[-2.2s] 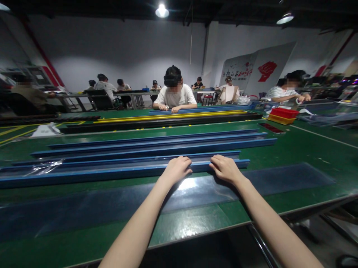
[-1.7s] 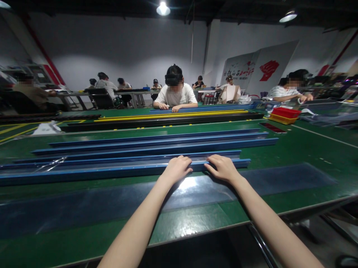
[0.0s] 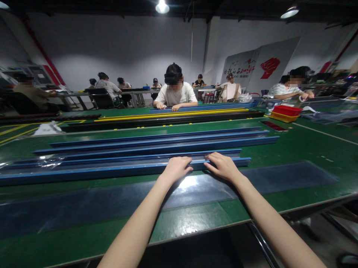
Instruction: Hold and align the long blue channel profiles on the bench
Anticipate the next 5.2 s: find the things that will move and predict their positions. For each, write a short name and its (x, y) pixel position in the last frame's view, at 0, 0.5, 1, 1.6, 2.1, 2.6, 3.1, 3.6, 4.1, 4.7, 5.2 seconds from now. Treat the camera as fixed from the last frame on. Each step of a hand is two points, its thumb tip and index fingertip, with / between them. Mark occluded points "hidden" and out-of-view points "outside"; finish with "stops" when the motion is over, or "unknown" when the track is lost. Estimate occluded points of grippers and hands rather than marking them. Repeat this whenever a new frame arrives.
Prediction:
long blue channel profile: (116, 168) (116, 169) (116, 169) (116, 169) (116, 169) (116, 169) (117, 169) (117, 169) (116, 168) (116, 168) (125, 168)
right hand: (206, 164)/(206, 162) (206, 164)/(208, 162) (206, 164)/(208, 161) (203, 164)/(204, 164) (203, 163)/(208, 166) (203, 163)/(208, 166) (204, 164)/(209, 165) (204, 164)/(209, 165) (204, 164)/(208, 165) (204, 163)/(211, 165) (216, 161)/(222, 163)

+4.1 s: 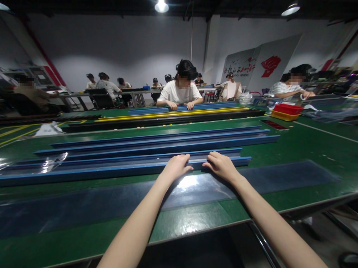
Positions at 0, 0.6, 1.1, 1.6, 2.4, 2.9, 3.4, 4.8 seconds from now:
long blue channel profile: (116, 168) (116, 168) (125, 168) (126, 168) (125, 167) (132, 167) stops
right hand: (203, 163)/(208, 165) (204, 162)/(211, 165) (216, 160)/(222, 163) (213, 162)/(219, 163) (202, 163)/(208, 164) (213, 161)/(218, 162) (210, 162)/(216, 162) (205, 163)/(206, 161)

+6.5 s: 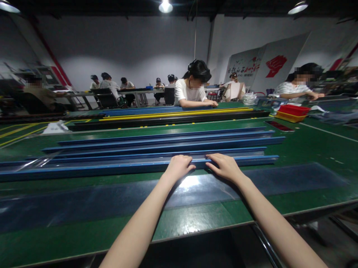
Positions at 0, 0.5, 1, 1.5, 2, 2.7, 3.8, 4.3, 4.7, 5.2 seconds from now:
left hand: (195, 167)/(190, 165) (195, 167)/(191, 163) (195, 167)/(190, 163) (195, 166)/(190, 163) (195, 167)/(189, 162) (194, 167)/(190, 162) (195, 167)/(190, 164) (195, 167)/(190, 164) (190, 166)/(185, 163) (186, 167)/(181, 162)
right hand: (208, 164)/(205, 158) (208, 164)/(205, 157) (208, 164)/(205, 158) (208, 163)/(207, 158) (208, 163)/(207, 158) (208, 163)/(211, 163) stops

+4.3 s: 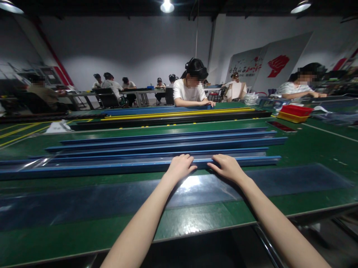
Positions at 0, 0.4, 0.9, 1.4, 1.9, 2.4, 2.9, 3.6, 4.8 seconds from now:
left hand: (196, 167)/(191, 164) (191, 167)/(186, 163) (187, 167)/(183, 162) (181, 169)/(176, 164) stops
right hand: (209, 164)/(213, 165) (210, 164)/(212, 163) (209, 163)/(213, 165) (198, 164)/(203, 165) (189, 166)/(194, 165) (192, 165)/(197, 166) (200, 163)/(205, 166) (194, 164)/(195, 164) (194, 165)/(190, 161)

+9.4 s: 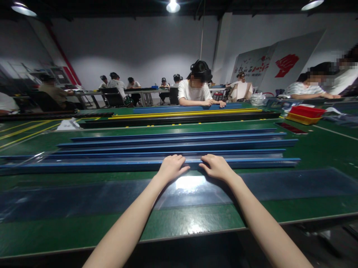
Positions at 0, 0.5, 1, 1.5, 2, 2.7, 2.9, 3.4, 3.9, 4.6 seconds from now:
long blue channel profile: (151, 164) (151, 164) (151, 163) (152, 163) (165, 162) (165, 163) (165, 163) (171, 163) stops
right hand: (201, 164)/(202, 165) (201, 164)/(197, 161) (194, 164)/(198, 165) (195, 163)/(200, 165) (209, 161)/(214, 164) (197, 163)/(200, 162) (196, 162)/(201, 164) (205, 161)/(210, 164) (207, 162)/(211, 163) (201, 163)/(204, 163)

